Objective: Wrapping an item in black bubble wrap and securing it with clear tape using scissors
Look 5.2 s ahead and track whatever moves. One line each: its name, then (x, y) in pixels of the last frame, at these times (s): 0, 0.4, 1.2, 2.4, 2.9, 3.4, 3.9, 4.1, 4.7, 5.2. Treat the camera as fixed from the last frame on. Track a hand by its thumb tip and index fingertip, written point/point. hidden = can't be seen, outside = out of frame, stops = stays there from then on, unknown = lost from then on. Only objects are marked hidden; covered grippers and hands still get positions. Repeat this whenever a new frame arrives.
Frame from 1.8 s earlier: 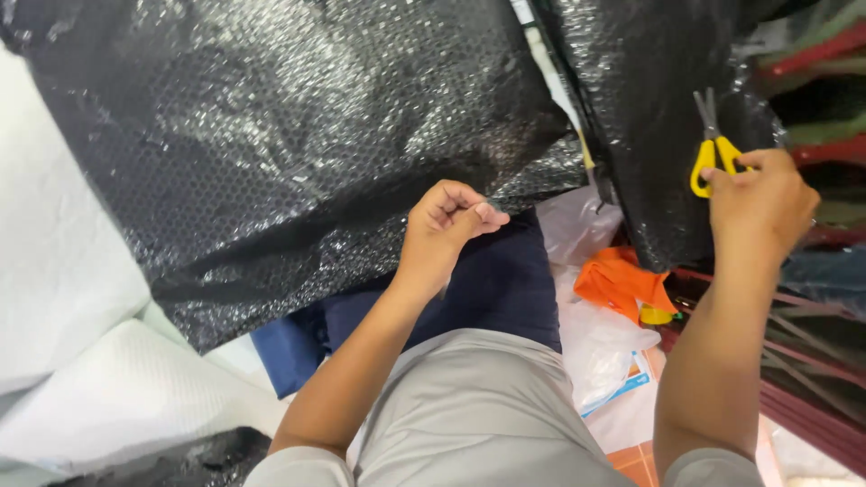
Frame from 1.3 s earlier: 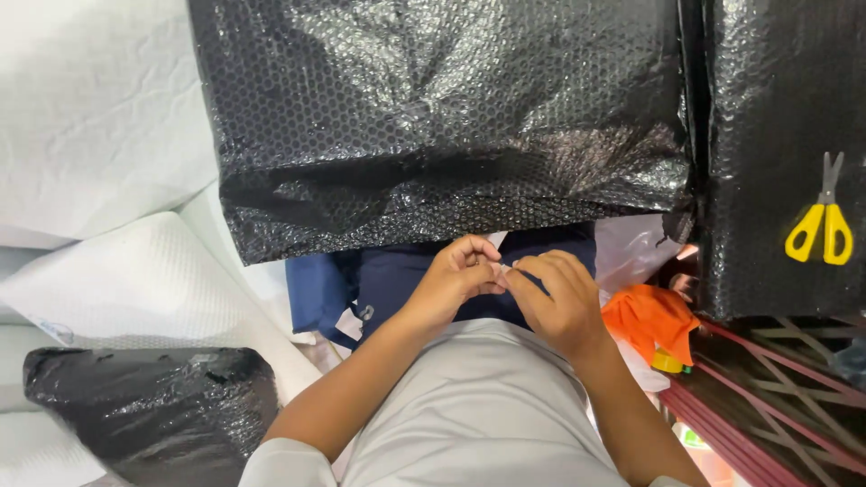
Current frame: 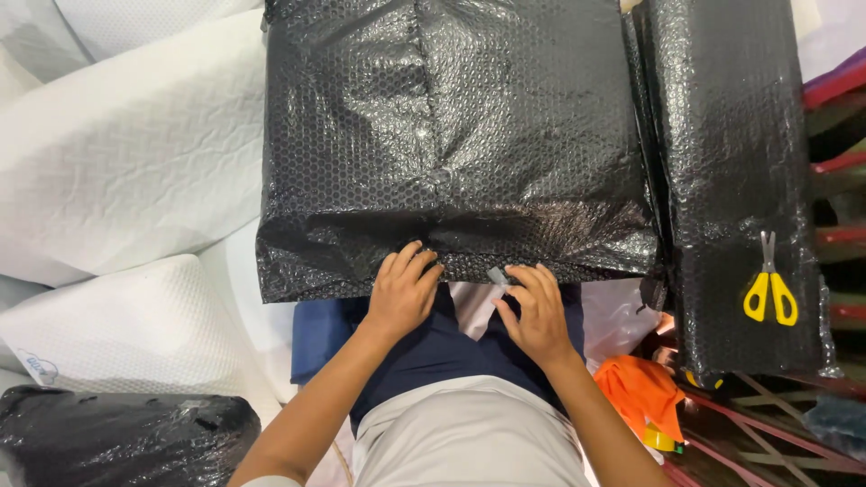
black bubble-wrapped package: (453, 135) (453, 126) (450, 113) (445, 106) stops
small piece of clear tape: (498, 276) (506, 237) (509, 192) (507, 184) (503, 183) (497, 178) (506, 179) (502, 179) (504, 175) (509, 190)
left hand: (437, 275)/(440, 268) (444, 251)/(443, 247) (445, 212)/(458, 197) (463, 197)/(460, 193) (489, 199)/(492, 179) (491, 187)/(493, 160) (487, 176)/(493, 172) (487, 177)/(493, 172) (487, 181)/(487, 156) (472, 182)/(481, 161)
right hand: (494, 297)/(508, 290) (512, 249)/(517, 249) (510, 208)/(521, 201) (502, 190)/(519, 170) (502, 188)/(519, 163) (502, 193)/(511, 180) (506, 188)/(538, 142) (495, 186)/(509, 147) (515, 165)/(512, 163) (514, 192)/(516, 178)

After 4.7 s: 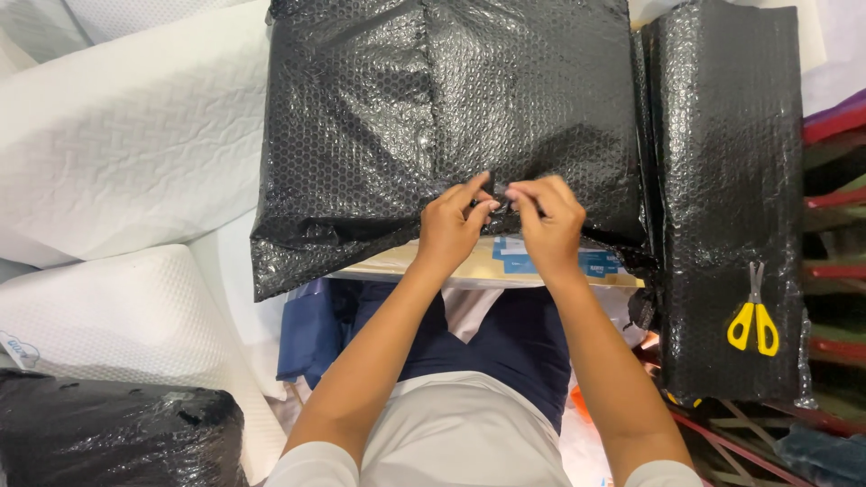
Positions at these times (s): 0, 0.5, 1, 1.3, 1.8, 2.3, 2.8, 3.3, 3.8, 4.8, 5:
black bubble-wrapped package: (447, 115) (447, 117) (445, 121) (441, 121) (437, 121) (427, 125) (428, 128) (426, 132) (426, 132) (430, 126) (434, 119)
small piece of clear tape: (503, 198) (507, 212) (507, 211) (504, 210) (500, 207) (486, 216) (463, 213) (463, 211) (467, 211) (468, 202) (469, 198)
left hand: (486, 200)/(488, 176) (471, 202)/(482, 183) (464, 223)/(463, 213) (462, 217)/(458, 213) (460, 210)/(456, 210) (457, 210)/(453, 210) (455, 210)/(452, 210) (452, 208)/(451, 210) (459, 218)/(445, 202) stops
right hand: (515, 188)/(512, 187) (512, 214)/(515, 200) (510, 212)/(518, 192) (508, 210)/(517, 194) (504, 207)/(515, 186) (487, 217)/(489, 217) (474, 215)/(470, 210) (475, 211)/(478, 209) (477, 210)/(475, 207) (476, 207)/(489, 171) (476, 201)/(490, 170)

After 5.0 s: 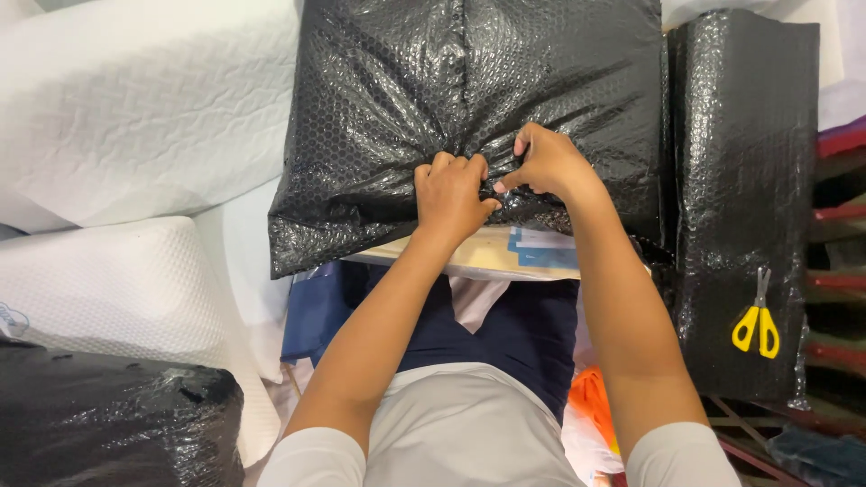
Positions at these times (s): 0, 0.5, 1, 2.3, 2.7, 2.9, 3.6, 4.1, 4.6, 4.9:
yellow-handled scissors: (758, 318) (758, 318) (758, 318) (758, 318) (758, 318) (758, 318) (758, 318) (758, 318) (752, 321) (737, 319)
black bubble-wrapped package: (471, 101) (472, 99) (466, 109) (454, 110) (443, 100) (444, 98) (443, 94) (452, 95) stops
left hand: (490, 204)/(480, 181) (495, 210)/(485, 184) (500, 212)/(491, 184) (538, 203)/(540, 193) (637, 210)/(648, 184) (634, 202)/(641, 180) (625, 207)/(637, 184) (700, 207)/(712, 198) (838, 259)/(831, 229) (819, 257)/(816, 257)
right hand: (506, 189)/(522, 158) (508, 178)/(527, 160) (524, 219)/(543, 202) (663, 230)/(670, 213) (643, 194)/(650, 188) (642, 189)/(656, 182) (659, 202)/(680, 190) (831, 313)/(834, 306) (759, 335)/(787, 344) (737, 339)/(765, 344)

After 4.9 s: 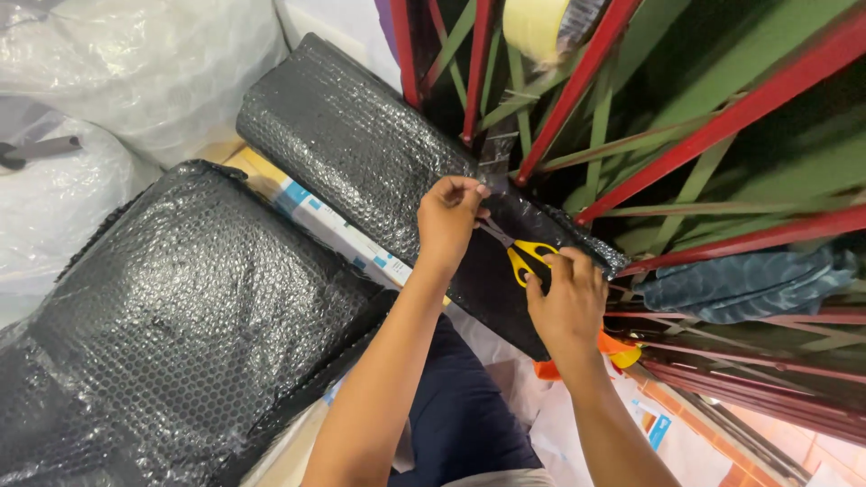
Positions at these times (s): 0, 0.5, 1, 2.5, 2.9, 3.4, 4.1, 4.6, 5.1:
yellow-handled scissors: (522, 253) (541, 260) (506, 281) (494, 313) (491, 303) (486, 304) (484, 305) (510, 233) (507, 233)
small piece of clear tape: hidden hidden hidden hidden hidden hidden (443, 288) (382, 332) (379, 382)
clear tape roll with hanging strip: (539, 41) (518, 133) (520, 154) (486, 153) (477, 158) (472, 162) (476, 156) (476, 156) hidden
left hand: (482, 189)/(482, 189) (460, 263)/(459, 253) (440, 295)/(450, 280) (422, 282)/(422, 275) (423, 283)/(424, 277) (426, 284)/(428, 278) (433, 290)/(434, 284) (379, 335)/(380, 334) (370, 385)/(368, 382)
right hand: (531, 278)/(548, 261) (529, 285)/(561, 268) (469, 297)/(522, 279) (502, 334)/(505, 326) (498, 322)/(501, 313) (494, 321)/(497, 314) (494, 318)/(499, 322) (515, 252)/(533, 230) (390, 386)/(365, 386)

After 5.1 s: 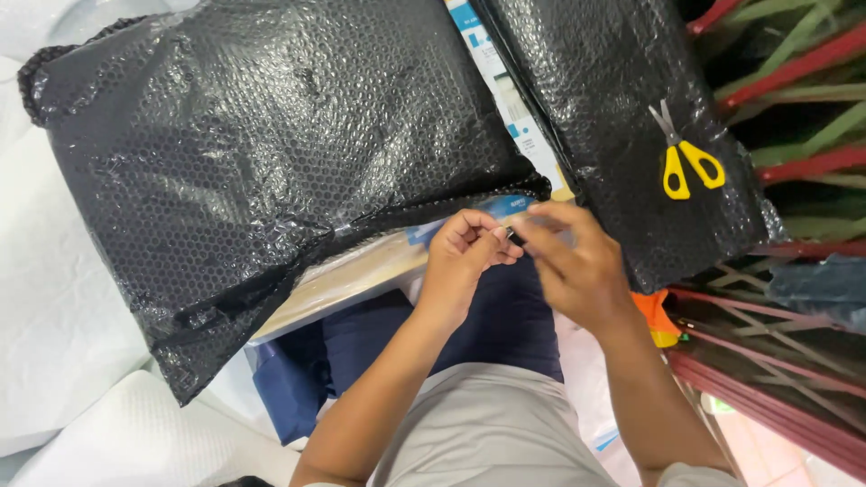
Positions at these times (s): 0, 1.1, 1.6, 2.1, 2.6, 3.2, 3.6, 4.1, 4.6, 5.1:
black bubble-wrapped package: (277, 149) (301, 129) (305, 150) (307, 150) (303, 146) (297, 143) (305, 138) (294, 145) (281, 146) (282, 147)
small piece of clear tape: (509, 233) (541, 179) (497, 192) (515, 202) (511, 188) (492, 183) (488, 180) (510, 179) (490, 176) (482, 177)
left hand: (499, 231)/(497, 227) (471, 213)/(473, 159) (495, 236)/(465, 194) (497, 198)/(487, 187) (491, 182)/(488, 180) (502, 200)/(504, 174) (482, 190)/(489, 169) (472, 190)/(484, 168) stops
right hand: (537, 235)/(522, 220) (535, 184)/(575, 171) (492, 197)/(531, 166) (521, 203)/(553, 192) (511, 191)/(541, 180) (492, 181)/(525, 170) (491, 178)/(524, 167) (514, 175)/(524, 176) (490, 178)/(501, 166) (485, 181)/(492, 164)

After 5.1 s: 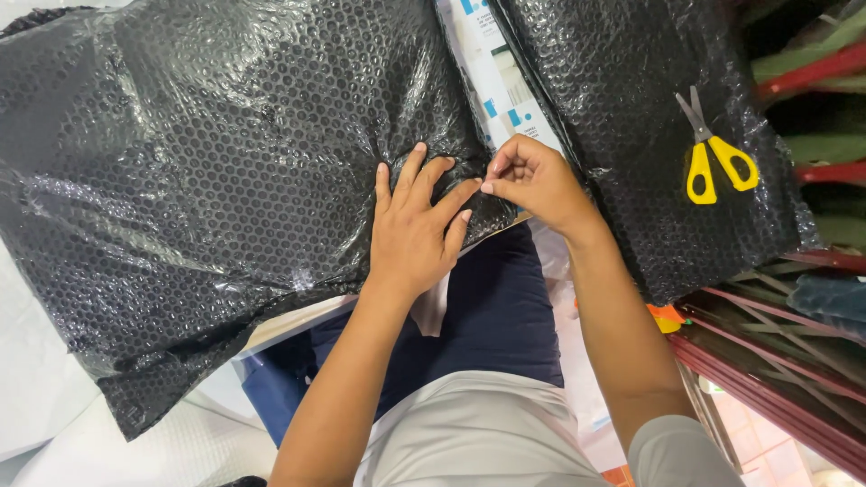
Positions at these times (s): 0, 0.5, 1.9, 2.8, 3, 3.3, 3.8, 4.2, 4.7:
yellow-handled scissors: (712, 152) (712, 152) (712, 152) (712, 152) (712, 152) (712, 152) (712, 152) (708, 159) (792, 222)
black bubble-wrapped package: (237, 173) (234, 170) (236, 173) (289, 153) (295, 149) (323, 127) (246, 126) stops
left hand: (467, 209)/(477, 182) (473, 213)/(479, 181) (470, 211)/(476, 197) (326, 254)/(317, 222) (332, 286)/(294, 239) (352, 265)/(312, 224) (333, 267)/(292, 231) (493, 203)/(498, 169) (807, 35)/outside
right hand: (485, 187)/(493, 168) (481, 188)/(487, 168) (478, 165)/(492, 146) (465, 209)/(482, 175) (456, 217)/(474, 182) (446, 211)/(458, 178) (691, 214)/(716, 207) (708, 190)/(742, 184) (764, 224)/(828, 226)

